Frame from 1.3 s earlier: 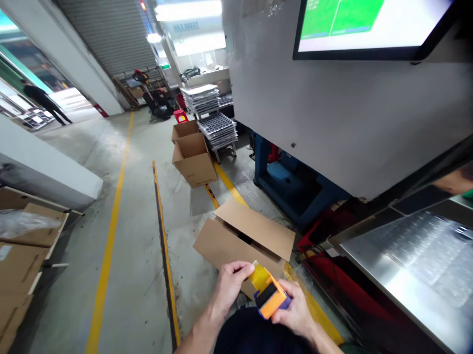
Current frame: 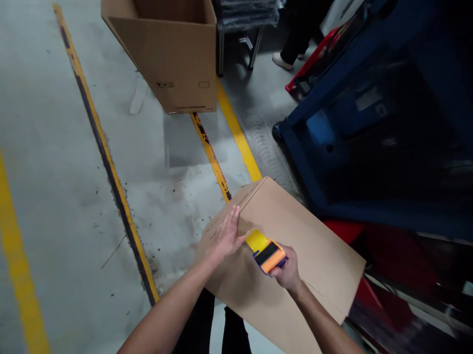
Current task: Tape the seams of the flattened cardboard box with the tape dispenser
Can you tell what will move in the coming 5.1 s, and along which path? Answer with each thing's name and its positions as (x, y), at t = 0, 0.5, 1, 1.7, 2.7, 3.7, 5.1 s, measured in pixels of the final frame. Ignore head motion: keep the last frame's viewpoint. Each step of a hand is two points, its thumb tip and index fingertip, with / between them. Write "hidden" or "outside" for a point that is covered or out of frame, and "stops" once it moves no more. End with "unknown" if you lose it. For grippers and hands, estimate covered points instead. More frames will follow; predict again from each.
blue and orange tape dispenser: (266, 252) (245, 237) (246, 239) (247, 233) (250, 237) (247, 236) (321, 302)
large brown cardboard box with folded flaps: (281, 264) (280, 262) (280, 262) (280, 262) (280, 262) (280, 262) (264, 251)
left hand: (245, 233)/(236, 207) (232, 215)/(234, 209) (236, 221)/(237, 224) (216, 201)/(219, 205) (212, 202)/(214, 204) (227, 213)/(233, 213) (242, 220)/(235, 209)
right hand: (271, 275)/(269, 263) (249, 257)/(252, 245) (248, 256)/(251, 243) (240, 241)/(252, 244) (244, 239)/(260, 251) (240, 237)/(255, 251) (326, 329)/(329, 305)

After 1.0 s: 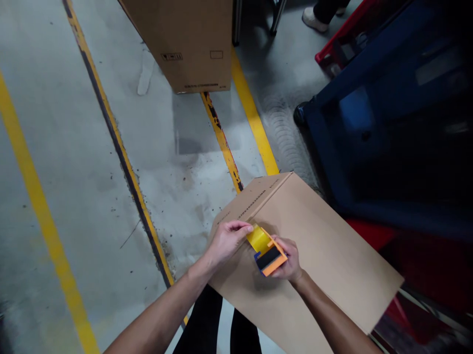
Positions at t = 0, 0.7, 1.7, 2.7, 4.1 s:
blue and orange tape dispenser: (267, 252) (267, 242) (269, 244) (266, 243) (350, 324)
large brown cardboard box with folded flaps: (297, 264) (297, 264) (297, 264) (297, 264) (279, 251)
left hand: (255, 228)/(254, 229) (232, 204)/(235, 209) (225, 199)/(228, 201) (243, 213)/(249, 212) (260, 222)/(251, 208)
right hand: (271, 278)/(272, 255) (260, 253)/(273, 255) (262, 247)/(281, 262) (258, 245)/(275, 261) outside/(359, 328)

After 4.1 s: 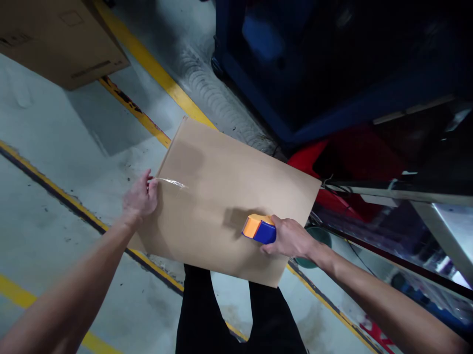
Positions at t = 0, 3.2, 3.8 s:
blue and orange tape dispenser: (259, 229) (304, 229) (302, 230)
large brown cardboard box with folded flaps: (225, 205) (222, 194) (207, 203)
left hand: (155, 180)/(152, 172) (218, 191)/(190, 178) (300, 239)/(284, 223)
right hand: (262, 250)/(269, 229) (311, 238)/(307, 226) (307, 238)/(304, 225)

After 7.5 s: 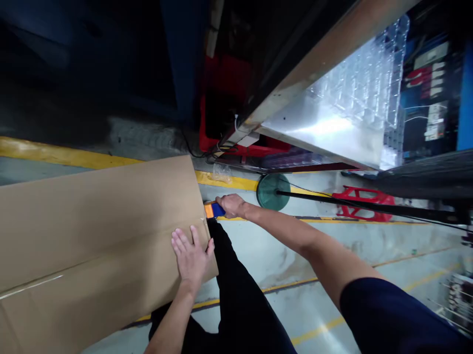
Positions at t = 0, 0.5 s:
large brown cardboard box with folded flaps: (103, 254) (126, 241)

